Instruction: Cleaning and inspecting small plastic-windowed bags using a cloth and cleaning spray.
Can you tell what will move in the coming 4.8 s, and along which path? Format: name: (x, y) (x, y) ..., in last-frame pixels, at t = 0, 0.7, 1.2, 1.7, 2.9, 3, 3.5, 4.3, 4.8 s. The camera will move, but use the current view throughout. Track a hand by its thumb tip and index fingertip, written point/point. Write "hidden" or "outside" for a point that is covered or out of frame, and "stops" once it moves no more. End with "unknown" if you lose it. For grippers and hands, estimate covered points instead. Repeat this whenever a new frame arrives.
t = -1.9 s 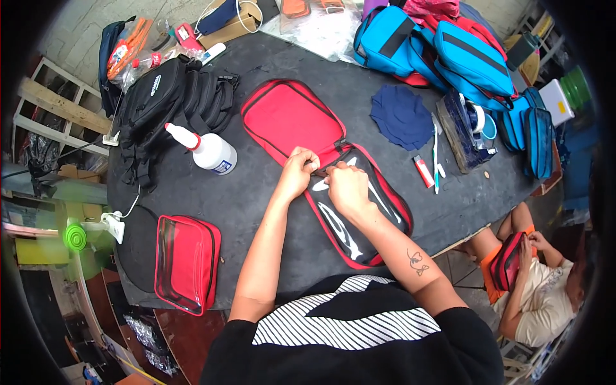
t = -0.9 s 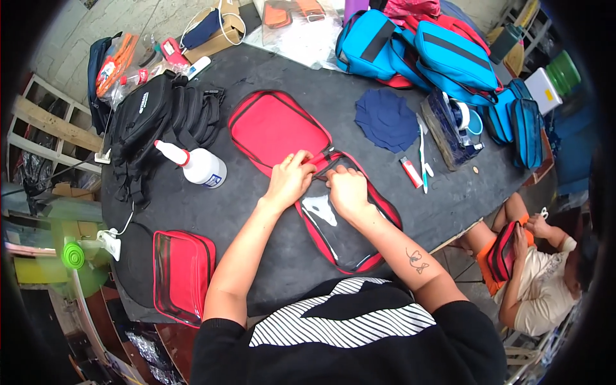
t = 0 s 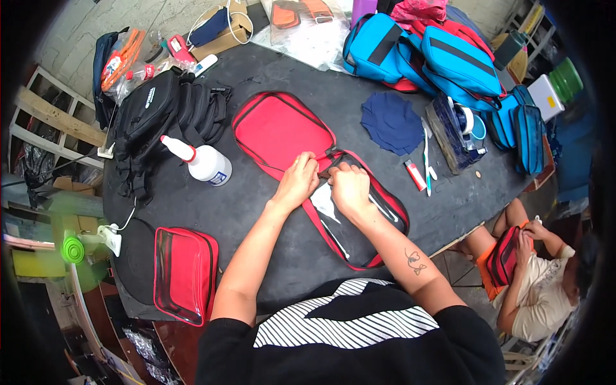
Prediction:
green-handled thread snips: (325, 176) (358, 157) (334, 156) (343, 153) hidden hidden (344, 181) (355, 169) (340, 180)
left hand: (314, 172)/(315, 165) (357, 194)/(360, 188) (308, 188)/(310, 179) (309, 187)/(313, 175) (327, 187)/(331, 182) (322, 181)/(325, 177) (319, 172)/(323, 177) (317, 165)/(321, 166) (316, 168)/(319, 164)
right hand: (330, 180)/(334, 175) (353, 165)/(359, 148) (339, 169)/(339, 143) (342, 168)/(345, 146) (338, 163)/(349, 139) (338, 158)/(348, 134) (346, 186)/(348, 175) (349, 173)/(354, 164) (342, 183)/(342, 174)

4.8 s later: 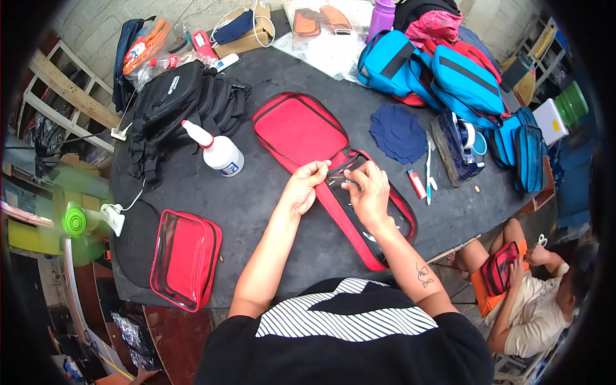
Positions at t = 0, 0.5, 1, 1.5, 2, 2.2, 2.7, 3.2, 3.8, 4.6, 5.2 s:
red zip bag with clear window: (335, 167) (334, 166) (333, 168) (333, 172) (330, 168) (328, 169) (328, 169) (328, 167) (324, 165) stops
green-handled thread snips: (346, 181) (344, 181) (342, 182) (351, 173) (359, 173) (358, 179) (343, 184) (338, 185) (336, 172) (326, 181) (344, 172)
left hand: (325, 168)/(328, 165) (323, 169)/(327, 164) (318, 166)/(321, 168) (333, 184)/(334, 181) (320, 176)/(323, 174) (322, 182)/(326, 176) (321, 176)/(324, 174) (323, 175)/(324, 175) (316, 171)/(316, 170) (314, 174)/(316, 172) (304, 164)/(306, 163)
right hand: (348, 184)/(349, 175) (344, 186)/(346, 177) (346, 187)/(347, 177) (345, 183)/(360, 162) (355, 178)/(368, 160) (355, 184)/(365, 169) (343, 190)/(349, 183) (338, 190)/(344, 186) (341, 177)/(347, 175) (330, 185)/(336, 183) (342, 174)/(348, 170)

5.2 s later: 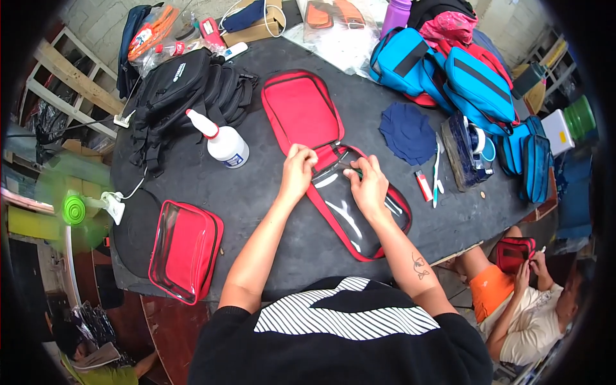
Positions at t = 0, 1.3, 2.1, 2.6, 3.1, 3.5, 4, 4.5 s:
green-handled thread snips: (353, 170) (331, 173) (411, 163) (436, 161) stops
red lighter: (424, 186) (424, 186) (420, 182) (418, 179) (335, 173) (328, 174) (393, 160) (403, 173)
left hand: (311, 159)/(312, 158) (320, 165)/(321, 165) (223, 272)/(225, 269) (242, 278)/(224, 270) (312, 170)/(314, 163) (311, 169)/(313, 161) (309, 166)/(306, 155) (318, 173)/(317, 166)
right hand: (349, 171)/(356, 167) (335, 178)/(341, 174) (403, 168)/(411, 162) (418, 181)/(425, 178) (324, 174)/(337, 166) (325, 175)/(334, 165) (382, 155)/(392, 152) (439, 170)/(447, 163)

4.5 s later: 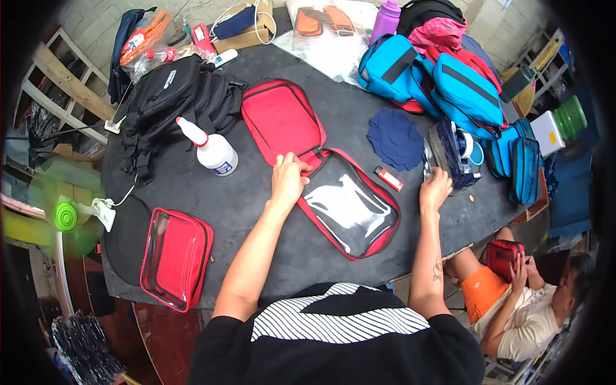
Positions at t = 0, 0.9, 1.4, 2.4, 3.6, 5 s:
red zip bag with clear window: (312, 164) (309, 165) (327, 188) (327, 183) (342, 183) (322, 146)
green-handled thread snips: (427, 168) (347, 143) (384, 175) (345, 160) hidden (416, 167)
left hand: (306, 180)/(305, 173) (240, 244)/(231, 254) (294, 178)/(297, 173) (313, 171)/(312, 170) (305, 176)/(285, 145) (274, 147)/(289, 138)
right hand: (427, 175)/(434, 167) (345, 148)/(354, 142) (374, 180)/(381, 176) (335, 174)/(352, 159) (357, 159)/(365, 148) (379, 143)/(372, 140)

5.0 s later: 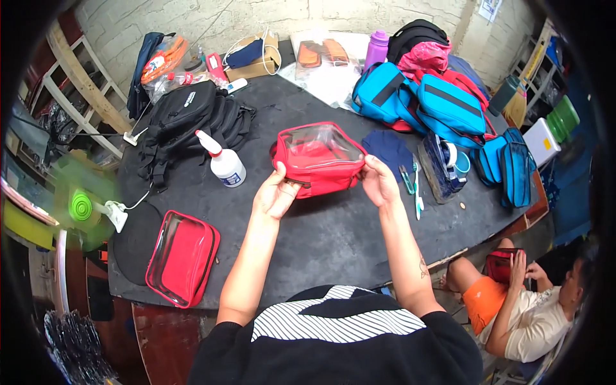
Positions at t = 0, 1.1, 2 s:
navy blue cloth: (389, 152) (391, 142) (340, 207)
left hand: (279, 160)/(292, 154) (296, 200)/(301, 196) (300, 202)/(304, 190)
right hand: (369, 157)/(363, 156) (393, 149)/(396, 151) (329, 235)/(327, 210)

